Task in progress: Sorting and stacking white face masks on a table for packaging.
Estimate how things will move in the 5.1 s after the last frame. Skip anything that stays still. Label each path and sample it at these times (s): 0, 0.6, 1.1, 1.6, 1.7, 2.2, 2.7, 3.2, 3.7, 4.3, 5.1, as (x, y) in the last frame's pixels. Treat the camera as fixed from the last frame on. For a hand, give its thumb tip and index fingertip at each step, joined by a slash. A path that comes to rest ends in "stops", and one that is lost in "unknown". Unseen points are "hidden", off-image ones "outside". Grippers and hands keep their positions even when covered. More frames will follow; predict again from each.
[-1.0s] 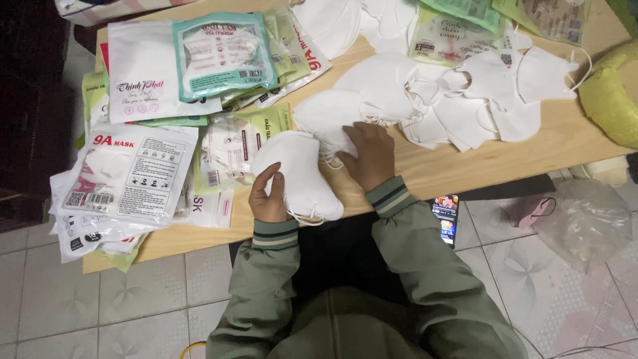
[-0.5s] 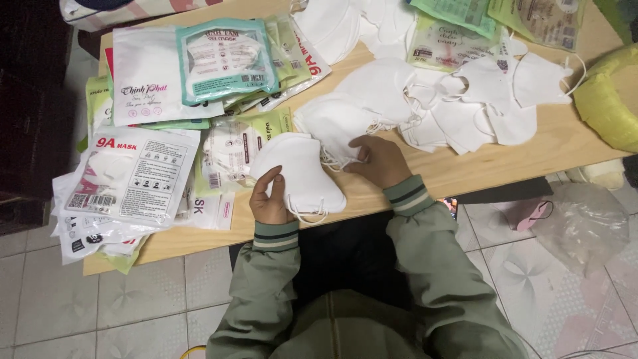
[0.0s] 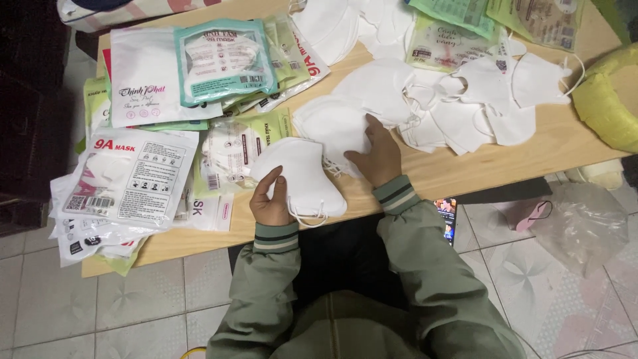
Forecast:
white folded face mask: (337, 130) (337, 135) (336, 136) (353, 131) (338, 144) (301, 182) (300, 181) hidden hidden hidden hidden
white folded face mask: hidden hidden hidden hidden hidden (333, 134) (333, 136) (307, 176) (300, 183) (299, 182) hidden
white folded face mask: hidden hidden hidden hidden hidden hidden hidden (329, 125) (329, 125) (338, 124) (300, 184)
left hand: (279, 178)/(277, 169) (282, 178)/(282, 170) (283, 179)/(283, 171) (277, 178)/(277, 170) (272, 175)/(276, 172) (279, 177)/(270, 167) (278, 180)/(277, 171) (265, 176)/(275, 169) (286, 179)/(250, 162) (275, 176)/(274, 168) (282, 178)/(254, 163)
right hand: (347, 151)/(370, 114) (351, 135)/(370, 117) (362, 130)/(362, 128) (397, 122)/(396, 119) (391, 126)/(381, 128) (357, 127)/(362, 124) (362, 124)/(363, 122) (337, 151)/(341, 144) (351, 130)/(368, 112) (377, 114)/(381, 109) (344, 122)/(363, 92)

